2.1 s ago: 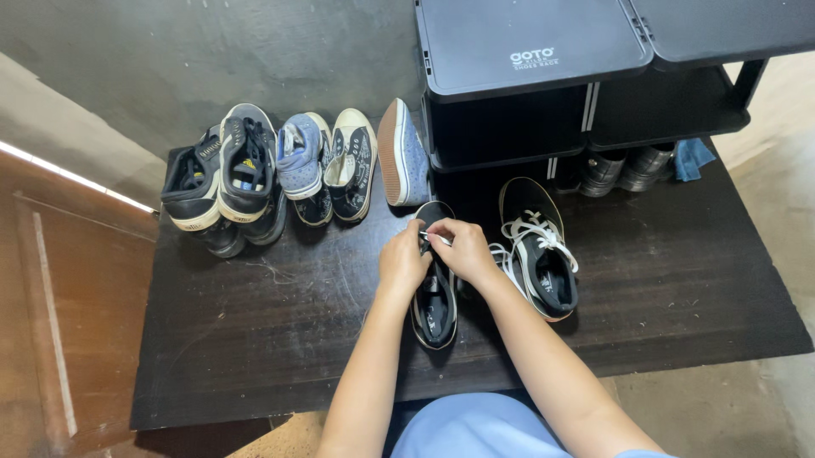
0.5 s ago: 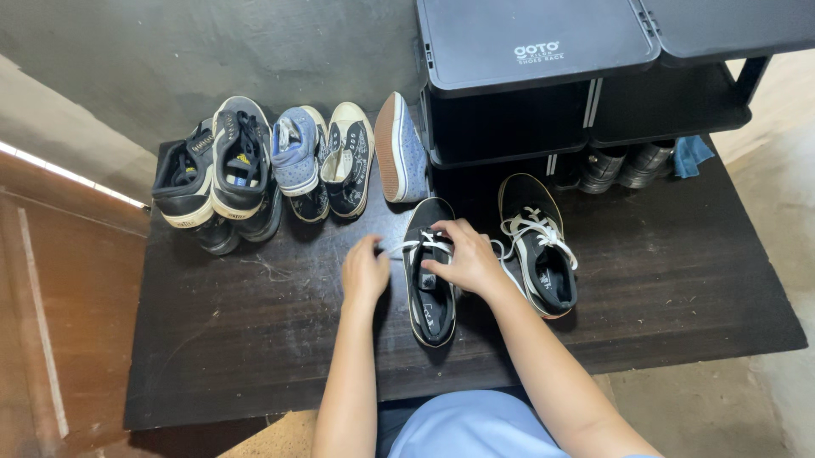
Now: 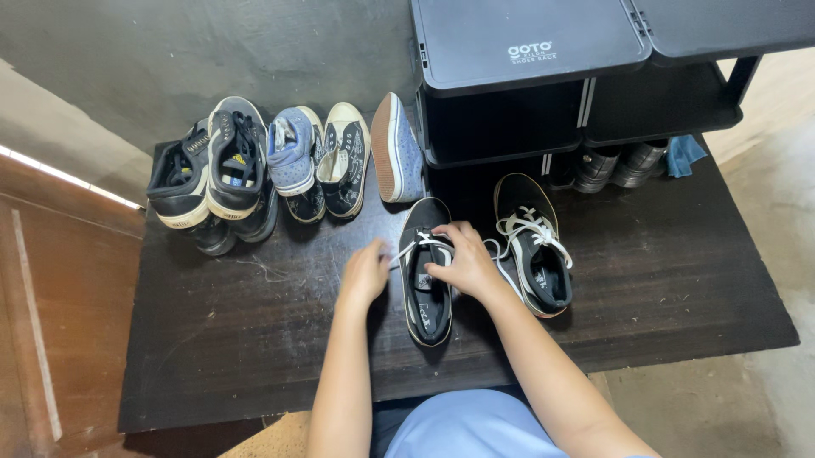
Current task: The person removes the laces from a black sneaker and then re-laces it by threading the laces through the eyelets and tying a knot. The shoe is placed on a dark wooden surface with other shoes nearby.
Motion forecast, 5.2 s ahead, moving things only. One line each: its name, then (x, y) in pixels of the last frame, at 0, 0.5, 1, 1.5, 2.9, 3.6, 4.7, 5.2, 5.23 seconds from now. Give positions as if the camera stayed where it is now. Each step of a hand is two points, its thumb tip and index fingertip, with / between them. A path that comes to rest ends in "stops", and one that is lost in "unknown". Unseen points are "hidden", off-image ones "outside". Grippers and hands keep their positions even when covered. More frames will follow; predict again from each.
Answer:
left hand: (385, 260)/(386, 250) (416, 242)/(416, 227) (378, 258)/(377, 246) (395, 260)/(390, 242) (409, 244)/(408, 235) (415, 243)/(405, 249) (425, 232)/(421, 232) (411, 232)/(407, 234) (415, 234)/(410, 236)
right hand: (429, 270)/(437, 231) (432, 272)/(438, 236) (430, 271)/(438, 234) (438, 266)/(447, 230) (444, 265)/(451, 240) (439, 241)/(453, 247) (439, 244)/(444, 208) (445, 236)/(453, 209) (441, 239)/(445, 215)

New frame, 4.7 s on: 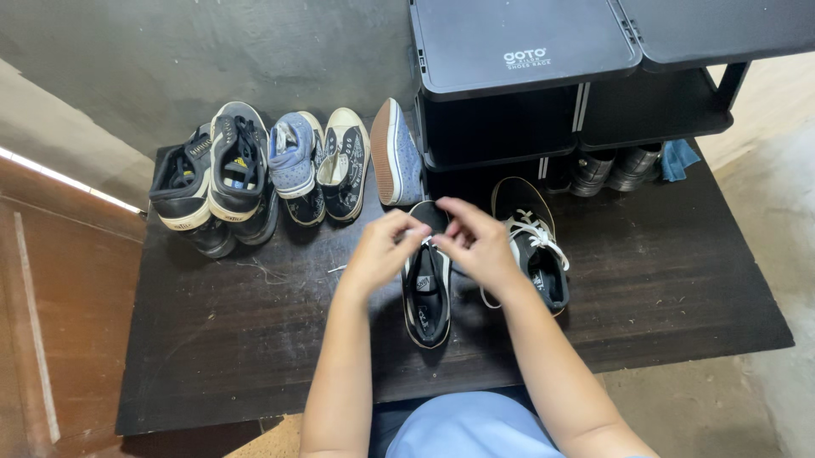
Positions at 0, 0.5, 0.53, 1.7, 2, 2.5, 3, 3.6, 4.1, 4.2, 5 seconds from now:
white shoelace: (428, 240) (428, 232) (428, 234) (427, 229) (397, 203) (426, 239) (436, 245) (437, 244) (441, 245) (443, 244) (429, 242)
left hand: (423, 231)/(419, 231) (409, 232)/(404, 233) (413, 233)/(408, 235) (330, 227)/(336, 245) (271, 218)/(272, 229) (415, 243)/(416, 233) (429, 251)/(430, 245) (434, 253)/(435, 249) (424, 245)/(423, 232) (415, 234)/(415, 224) (403, 215)/(398, 212)
right hand: (437, 243)/(442, 207) (443, 235)/(450, 208) (438, 238)/(442, 214) (474, 218)/(466, 211) (427, 241)/(441, 196) (438, 256)/(444, 251) (444, 255)/(441, 253) (448, 248)/(441, 252) (467, 243)/(467, 244) (486, 213)/(483, 215) (450, 250)/(451, 250)

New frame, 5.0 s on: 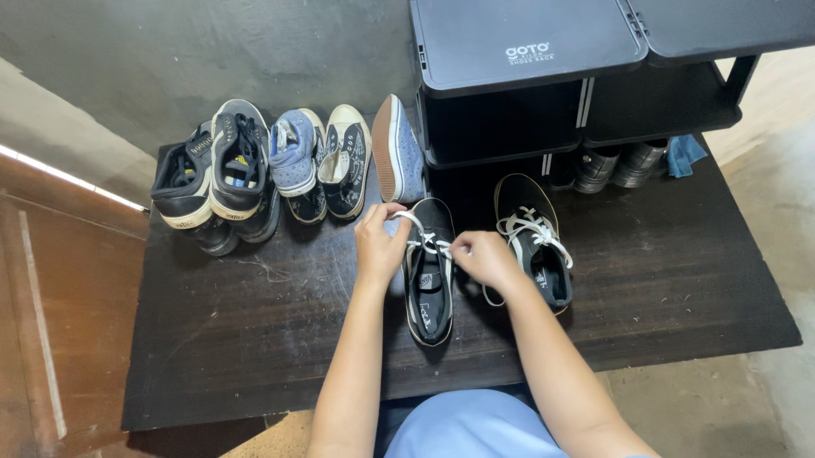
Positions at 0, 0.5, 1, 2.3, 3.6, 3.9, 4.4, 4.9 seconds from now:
white shoelace: (433, 242) (446, 248) (435, 239) (433, 243) (459, 246) (463, 251) (458, 241) (466, 250)
left hand: (407, 214)/(402, 211) (427, 229)/(421, 222) (428, 231)/(422, 224) (431, 249)/(426, 235) (445, 230)/(433, 212) (463, 218)/(460, 215) (412, 208)/(405, 210) (451, 242)/(455, 201)
right hand: (454, 250)/(455, 250) (491, 215)/(493, 212) (442, 252)/(448, 251) (442, 246)/(455, 247) (498, 208)/(490, 216) (494, 217)/(492, 226) (606, 210)/(581, 242) (521, 209)/(517, 195)

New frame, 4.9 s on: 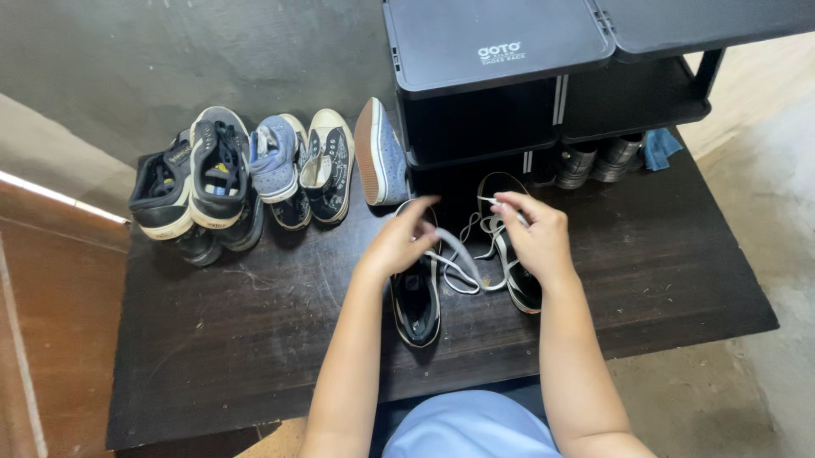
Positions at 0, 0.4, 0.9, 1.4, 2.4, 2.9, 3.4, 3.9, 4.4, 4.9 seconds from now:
white shoelace: (451, 249) (431, 245) (411, 246) stops
left hand: (436, 241)/(439, 201) (407, 256)/(398, 226) (396, 258)/(393, 238) (394, 251)/(393, 240) (369, 252)/(368, 234) (370, 258)/(366, 239) (384, 252)/(383, 238) (381, 266)/(382, 245) (367, 275)/(362, 261) (398, 263)/(393, 264)
right hand: (503, 207)/(499, 192) (447, 231)/(447, 224) (413, 254)/(417, 249) (407, 256)/(412, 253) (426, 251)/(422, 232) (429, 247)/(426, 231) (425, 249)/(423, 236) (427, 249)/(422, 232) (429, 257)/(430, 247) (426, 249)/(434, 247)

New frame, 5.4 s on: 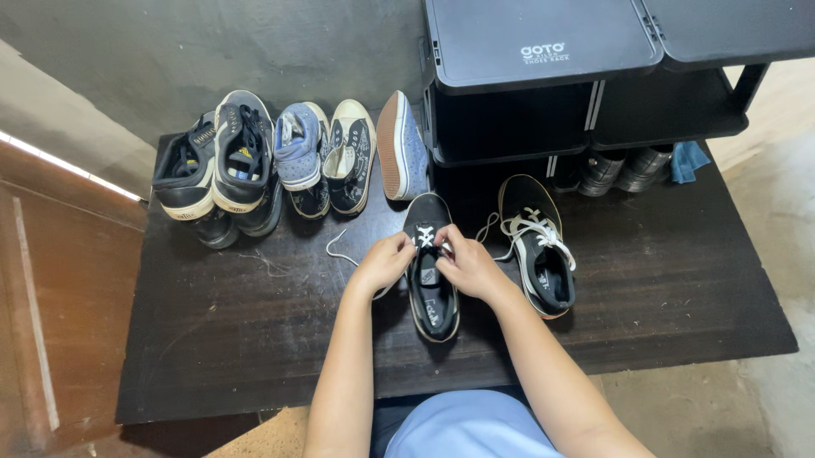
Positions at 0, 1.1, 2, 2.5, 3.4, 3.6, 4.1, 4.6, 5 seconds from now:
black sneaker with white stripe: (432, 268) (412, 245) stops
white shoelace: (425, 238) (415, 222) (394, 220) (397, 217) (402, 223) (403, 223) (410, 219) stops
left hand: (414, 246)/(410, 251) (398, 222)/(391, 212) (392, 222)/(388, 203) (393, 226)/(393, 208) (377, 234)/(372, 223) (393, 237)/(389, 224) (408, 235)/(404, 224) (409, 239)/(406, 232) (418, 241)/(418, 233)
right hand: (439, 260)/(441, 241) (452, 223)/(470, 195) (399, 222)/(394, 212) (399, 232)/(397, 225) (420, 229)/(438, 179) (415, 238)/(412, 216) (419, 236)/(415, 231) (419, 256)/(428, 236) (430, 246)/(431, 234)

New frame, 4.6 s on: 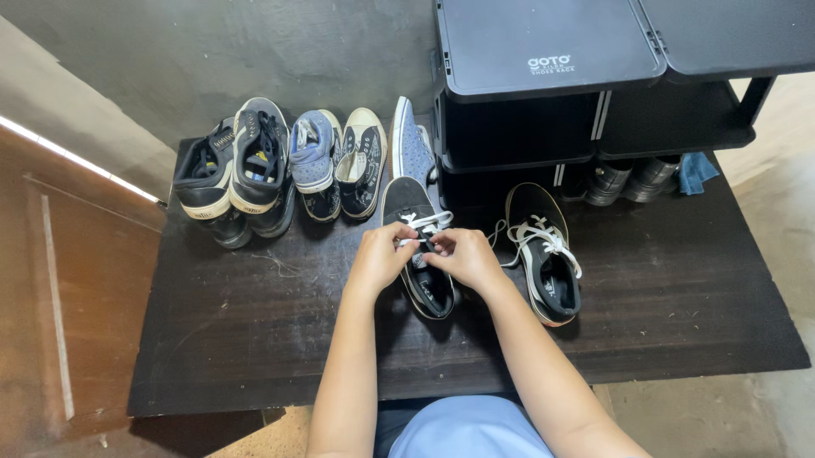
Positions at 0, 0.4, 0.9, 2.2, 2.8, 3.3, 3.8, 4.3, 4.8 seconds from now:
black sneaker with white stripe: (418, 251) (416, 252) (417, 251) (421, 247) (433, 248) stops
white shoelace: (419, 224) (420, 224) (419, 223) (424, 227) (433, 229) stops
left hand: (416, 242)/(413, 236) (424, 245)/(424, 237) (425, 241)/(424, 237) (372, 201)/(360, 191) (411, 211)/(405, 205) (418, 216)/(408, 213) (430, 223)/(420, 217) (439, 240)/(428, 222) (437, 248)/(418, 234)
right hand: (425, 259)/(434, 241) (436, 251)/(438, 239) (435, 251)/(433, 240) (528, 190)/(526, 190) (460, 240)/(457, 230) (462, 242)/(467, 244) (460, 241)/(456, 235) (467, 262)/(465, 252) (469, 252)/(469, 242)

